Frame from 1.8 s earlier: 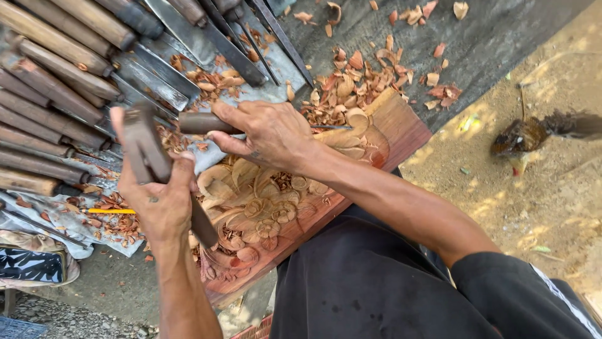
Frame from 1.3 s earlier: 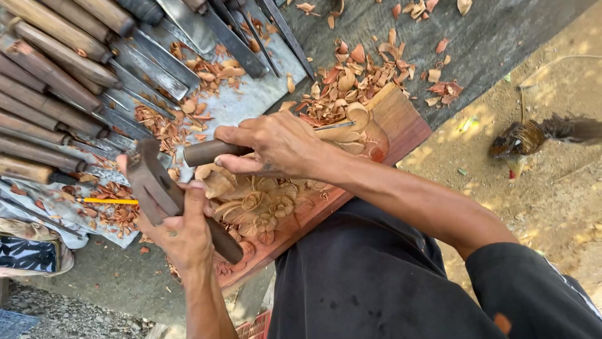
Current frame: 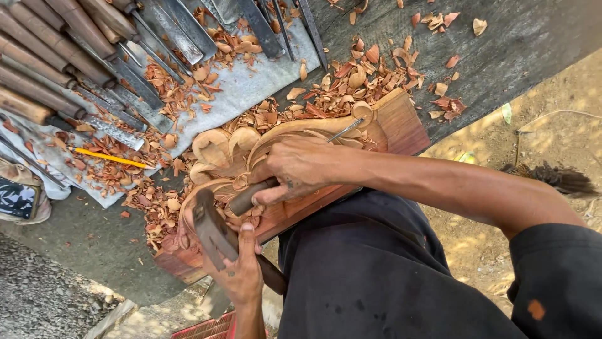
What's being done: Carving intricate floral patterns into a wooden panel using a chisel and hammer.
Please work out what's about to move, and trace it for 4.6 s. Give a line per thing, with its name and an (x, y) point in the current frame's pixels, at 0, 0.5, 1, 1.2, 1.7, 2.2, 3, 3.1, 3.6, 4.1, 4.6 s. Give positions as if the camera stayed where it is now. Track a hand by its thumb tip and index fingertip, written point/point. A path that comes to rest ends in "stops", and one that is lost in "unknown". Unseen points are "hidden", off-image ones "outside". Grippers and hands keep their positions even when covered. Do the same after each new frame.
claw hammer with dark handle: (226, 243) (258, 276) (265, 298) (229, 287) (101, 236) (46, 228) (41, 201) (74, 190) (81, 181) (21, 181) (30, 198)
narrow chisel with dark wooden handle: (263, 188) (277, 220) (319, 294) (303, 286) (154, 229) (124, 177) (120, 137) (121, 130) (129, 129) (124, 138) (129, 138)
left hand: (251, 227)/(226, 218) (276, 259)/(255, 253) (282, 283)/(243, 265) (244, 274)/(199, 263) (138, 222)/(79, 205) (82, 211)/(1, 206) (96, 185)/(1, 166) (103, 176)/(19, 155) (110, 166)/(46, 141) (69, 166)/(35, 166) (75, 184)/(21, 179)
right hand: (259, 200)/(252, 183) (276, 235)/(264, 225) (330, 294)/(332, 271) (310, 306)/(307, 276) (164, 248)/(148, 212) (126, 199)/(115, 161) (109, 155)/(117, 125) (111, 149)/(122, 122) (125, 142)/(136, 118) (116, 160)/(117, 126) (121, 153)/(127, 123)

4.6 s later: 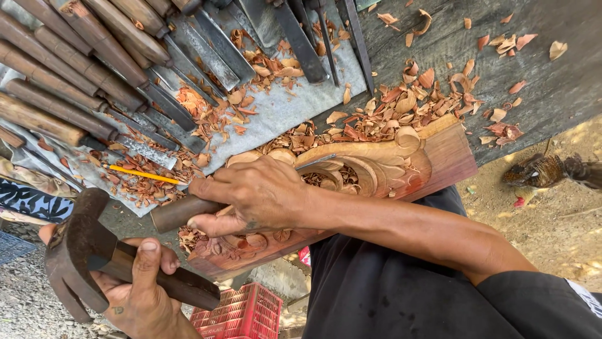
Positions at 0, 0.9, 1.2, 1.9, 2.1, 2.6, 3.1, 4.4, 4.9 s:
claw hammer with dark handle: (111, 256) (115, 258) (147, 249) (127, 240) (127, 234) (123, 230) (122, 225) (128, 234) (180, 216)
narrow chisel with dark wooden handle: (202, 205) (203, 187) (199, 185) (201, 184) (203, 179) (211, 179) (213, 173) (233, 179) (243, 170)
left hand: (148, 240)/(100, 235) (155, 241)/(106, 232) (178, 233)/(88, 221) (172, 223)/(79, 202) (174, 221)/(126, 206) (172, 213)/(99, 188) (174, 212)/(105, 196) (177, 214)/(112, 202) (196, 211)/(168, 202)
right hand: (197, 224)/(198, 187) (191, 210)/(193, 171) (193, 206)/(193, 167) (197, 205)/(196, 165) (196, 201)/(197, 161) (202, 199)/(200, 160) (207, 194)/(208, 160) (229, 199)/(224, 158) (234, 195)/(228, 155)

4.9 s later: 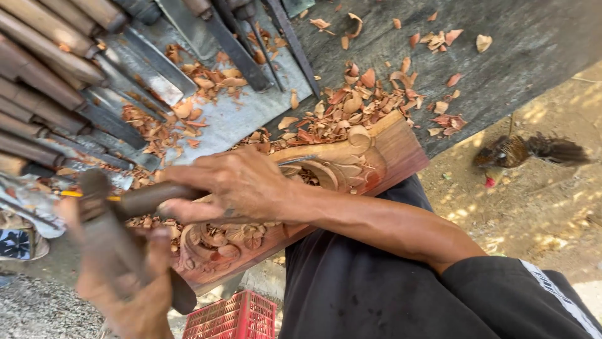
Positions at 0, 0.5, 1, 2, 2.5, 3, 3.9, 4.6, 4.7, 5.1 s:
claw hammer with dark handle: (127, 247) (126, 243) (126, 243) (148, 235) (161, 233) (168, 250) (206, 276) (271, 288) (277, 289) (286, 305)
narrow chisel with dark wooden handle: (183, 191) (181, 188) (177, 187) (195, 186) (201, 190) (205, 201) (217, 233) (244, 262) (247, 267) (263, 275)
left hand: (145, 239)/(112, 235) (152, 224)/(98, 212) (148, 228)/(120, 227) (171, 222)/(145, 217) (177, 221)/(138, 211) (190, 234)/(137, 227) (221, 259)/(198, 260) unknown
right hand: (175, 218)/(167, 179) (174, 213)/(171, 178) (177, 210)/(174, 174) (188, 206)/(188, 173) (192, 208)/(190, 177) (195, 217)/(194, 190) (212, 252)/(209, 230) (242, 283)/(245, 262) (245, 290)/(248, 269) (264, 295)/(276, 272)

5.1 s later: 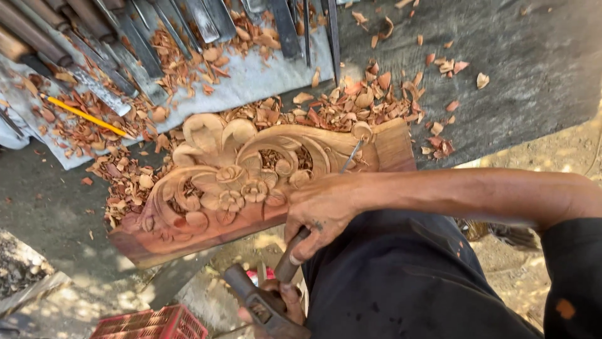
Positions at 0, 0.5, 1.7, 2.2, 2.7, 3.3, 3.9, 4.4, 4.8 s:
claw hammer with dark handle: (268, 306) (237, 254) (243, 235) (244, 236) (237, 252) (331, 310) (447, 299) (379, 287) (401, 227)
narrow chisel with dark wooden handle: (297, 243) (324, 286) (350, 176) (349, 250) (364, 222) (405, 275) outside (401, 311) outside
left hand: (249, 301)/(255, 295) (251, 249)/(217, 239) (256, 243)/(237, 214) (255, 243)/(235, 217) (245, 251)/(224, 231) (344, 299)/(335, 297) (452, 288)/(449, 290) (392, 288)/(379, 277) (425, 240)/(408, 216)
right hand: (299, 259)/(305, 246) (331, 306)/(332, 274) (341, 199)/(349, 155) (336, 257)/(334, 213) (359, 245)/(342, 192) (419, 292)/(373, 258) outside/(413, 335) (416, 335)/(401, 294) outside/(429, 333)

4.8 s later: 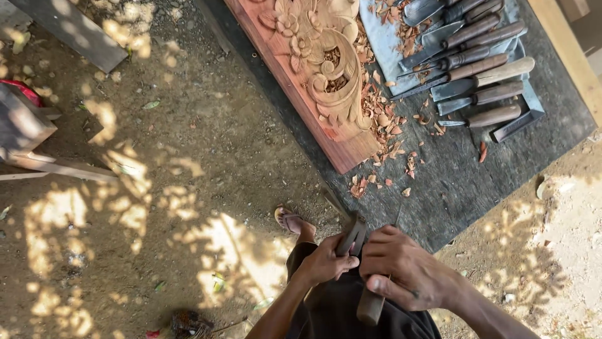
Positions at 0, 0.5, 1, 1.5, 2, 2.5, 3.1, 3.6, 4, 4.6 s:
claw hammer with dark handle: (348, 245) (273, 306) (313, 338) outside outside outside outside outside (356, 309) (324, 288)
narrow chisel with dark wooden handle: (373, 299) (382, 291) (378, 259) (380, 268) (377, 266) (374, 266) (370, 269) (355, 269) (345, 259) (313, 249)
left hand: (357, 264)/(354, 247) (289, 307)/(273, 293) (325, 322)/(320, 338) (331, 321)/outside (336, 323)/outside (339, 327)/outside (337, 326)/outside (343, 323)/outside (344, 280)/(341, 289) (329, 269)/(320, 278)
right hand: (370, 281)/(375, 280) (362, 280)/(381, 266) (364, 255)/(371, 243) (368, 264)/(371, 256) (363, 260)/(366, 252) (360, 261)/(363, 253) (354, 263)/(358, 255) (344, 266)/(347, 254) (333, 250)/(338, 241) (307, 235)/(312, 230)

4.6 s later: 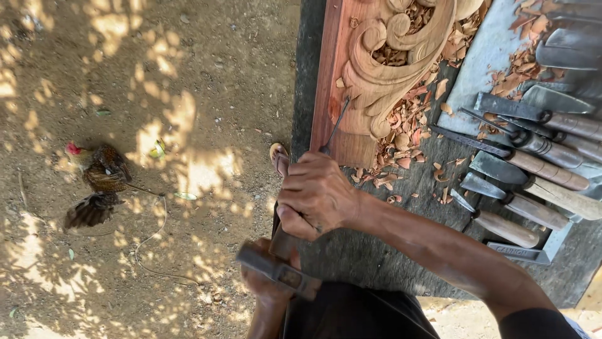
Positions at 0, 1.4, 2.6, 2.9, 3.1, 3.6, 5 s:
claw hammer with dark handle: (278, 271) (209, 218) (214, 273) (280, 314) (295, 305) (287, 292) (235, 241)
narrow chisel with dark wooden handle: (287, 234) (249, 164) (329, 252) (329, 250) (323, 249) (311, 244) (268, 192)
left hand: (297, 253)/(280, 259) (233, 198)/(230, 205) (243, 256)/(234, 261) (295, 273)/(282, 285) (306, 257)/(297, 272) (302, 253)/(295, 267) (260, 220)/(254, 222)
right hand: (289, 212)/(300, 208) (256, 139)/(262, 147) (318, 234)/(328, 228) (317, 233)/(327, 228) (313, 228)/(329, 220) (307, 221)/(320, 213) (269, 169)/(278, 170)

